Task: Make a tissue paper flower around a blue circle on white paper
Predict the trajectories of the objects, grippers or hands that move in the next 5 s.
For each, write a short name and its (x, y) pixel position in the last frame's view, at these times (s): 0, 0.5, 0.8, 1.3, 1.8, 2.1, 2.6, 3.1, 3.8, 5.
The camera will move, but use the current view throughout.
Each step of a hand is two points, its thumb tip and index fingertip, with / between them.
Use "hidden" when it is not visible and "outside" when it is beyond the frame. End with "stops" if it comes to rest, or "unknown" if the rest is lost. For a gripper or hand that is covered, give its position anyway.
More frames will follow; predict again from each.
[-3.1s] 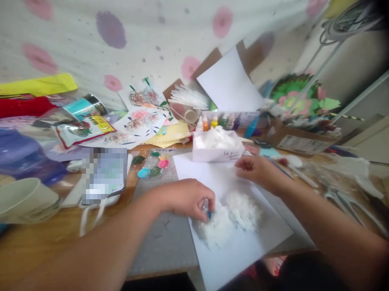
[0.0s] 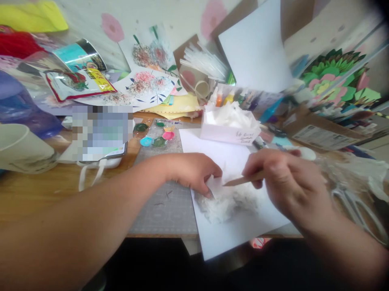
pointed wooden stick: (244, 179) (232, 188) (225, 192) (227, 198) (266, 168) (263, 169) (258, 172) (253, 175) hidden hidden
small white tissue square: (216, 187) (214, 190) (215, 198) (216, 202) hidden hidden hidden hidden hidden hidden
small white tissue square: hidden hidden hidden hidden hidden hidden (226, 176) (215, 187) (216, 188) hidden
left hand: (212, 200)/(212, 188) (210, 197)/(213, 189) (209, 197)/(216, 189) (209, 197)/(216, 190) (214, 195)/(214, 192) (213, 200)/(212, 191) (211, 201)/(213, 188) (212, 202)/(214, 185) (211, 199)/(214, 189) (198, 208)/(218, 200)
right hand: (265, 158)/(250, 181) (218, 181)/(228, 197) (234, 177)/(238, 198) (238, 191)/(239, 206) (272, 151)/(263, 166) (235, 171)/(236, 165) (229, 174)/(230, 177) (279, 144)/(251, 164) (220, 175)/(222, 194) (240, 118)/(241, 112)

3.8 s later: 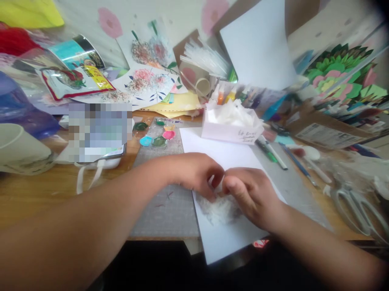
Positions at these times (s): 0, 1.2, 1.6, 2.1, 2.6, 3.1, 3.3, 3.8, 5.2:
bunch of white tissue squares: hidden hidden (239, 107) (218, 152) (217, 157) stops
left hand: (214, 200)/(216, 190) (200, 210)/(221, 201) (199, 212)/(217, 203) (204, 212)/(218, 202) (210, 209)/(219, 202) (213, 193)/(218, 191) (215, 176)/(217, 180) (213, 168)/(215, 167) (219, 189)/(218, 191)
right hand: (223, 177)/(225, 196) (243, 117)/(243, 110) (244, 102)/(244, 99) (238, 161)/(234, 146) (236, 183)/(230, 164) (252, 158)/(249, 153) (250, 167)/(246, 159) (253, 160)/(248, 155) (253, 150)/(243, 176)

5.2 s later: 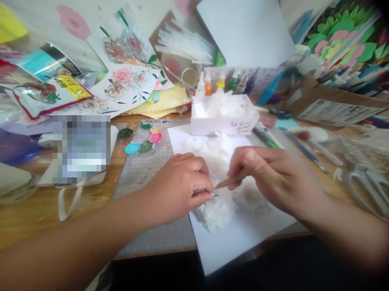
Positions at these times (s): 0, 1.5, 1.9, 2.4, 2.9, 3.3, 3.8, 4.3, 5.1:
pointed wooden stick: (234, 179) (226, 184) (228, 196) (232, 187) (236, 177) (240, 168) (212, 189) (230, 183) hidden
small white tissue square: hidden hidden hidden hidden (217, 183) (209, 188) (208, 195) (212, 194) hidden
left hand: (213, 193)/(212, 196) (198, 190)/(207, 191) (200, 196)/(209, 194) (198, 222)/(209, 218) (191, 226)/(201, 224) (189, 229)/(206, 222) (189, 232)/(205, 222) (196, 191)/(207, 189) (189, 206)/(215, 208)
right hand: (239, 152)/(234, 180) (234, 184)/(234, 193) (235, 188)/(241, 203) (239, 156)/(237, 158) (222, 178)/(225, 185) (258, 148)/(239, 170) (211, 174)/(223, 194) (242, 167)/(240, 190) (247, 151)/(248, 161)

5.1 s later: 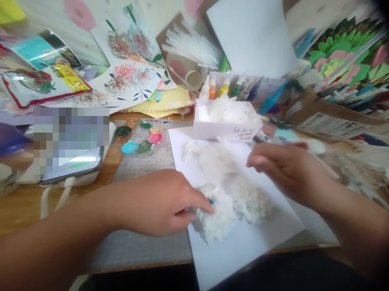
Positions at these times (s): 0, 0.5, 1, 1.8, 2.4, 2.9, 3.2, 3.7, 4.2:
pointed wooden stick: hidden hidden (254, 181) (221, 202) (220, 213) hidden hidden hidden hidden
small white tissue square: hidden (237, 157) (212, 197) (213, 208) hidden hidden hidden hidden hidden
left hand: (188, 214)/(215, 217) (188, 218)/(212, 221) (186, 220)/(201, 230) (184, 221)/(209, 224) (195, 214)/(217, 204) (191, 218)/(212, 217) (192, 220)/(212, 218) (190, 221)/(211, 219) (186, 221)/(211, 219)
right hand: (252, 159)/(252, 170) (244, 170)/(244, 175) (277, 157)/(251, 180) (235, 189)/(235, 211) (237, 218)/(236, 230) (245, 163)/(244, 168) (229, 166)/(229, 157) (239, 156)/(237, 159) (244, 157)/(244, 162)

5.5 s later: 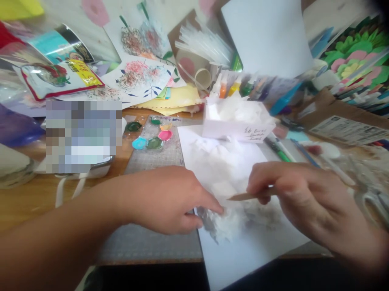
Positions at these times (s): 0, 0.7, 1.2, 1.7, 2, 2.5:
pointed wooden stick: (249, 196) (249, 200) (260, 197) (274, 193) (283, 191) (228, 186)
small white tissue square: (222, 198) (227, 194) (228, 191) (218, 196) (215, 194) (216, 193)
left hand: (199, 224)/(224, 222) (202, 223)/(221, 219) (205, 226)/(213, 218) (193, 254)/(228, 214) (190, 263)/(227, 212) (189, 262)/(228, 214)
right hand: (281, 182)/(258, 202) (276, 193)/(259, 210) (243, 193)/(236, 194) (234, 203)/(229, 210) (305, 159)/(260, 177) (240, 166)/(237, 191)

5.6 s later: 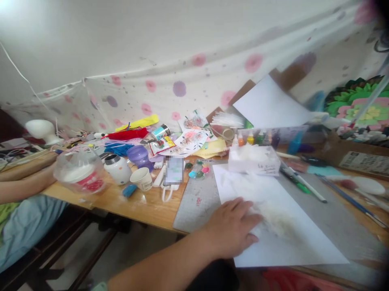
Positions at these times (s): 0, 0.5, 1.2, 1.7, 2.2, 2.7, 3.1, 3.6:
pointed wooden stick: hidden hidden (289, 207) (259, 190) (237, 178) hidden hidden hidden
left hand: (260, 242)/(263, 218) (257, 268)/(263, 233) (242, 242)/(251, 221) (243, 249)/(248, 218) (193, 212)/(199, 210) (177, 212)/(182, 208) (161, 197)/(164, 190) (159, 194)/(161, 188)

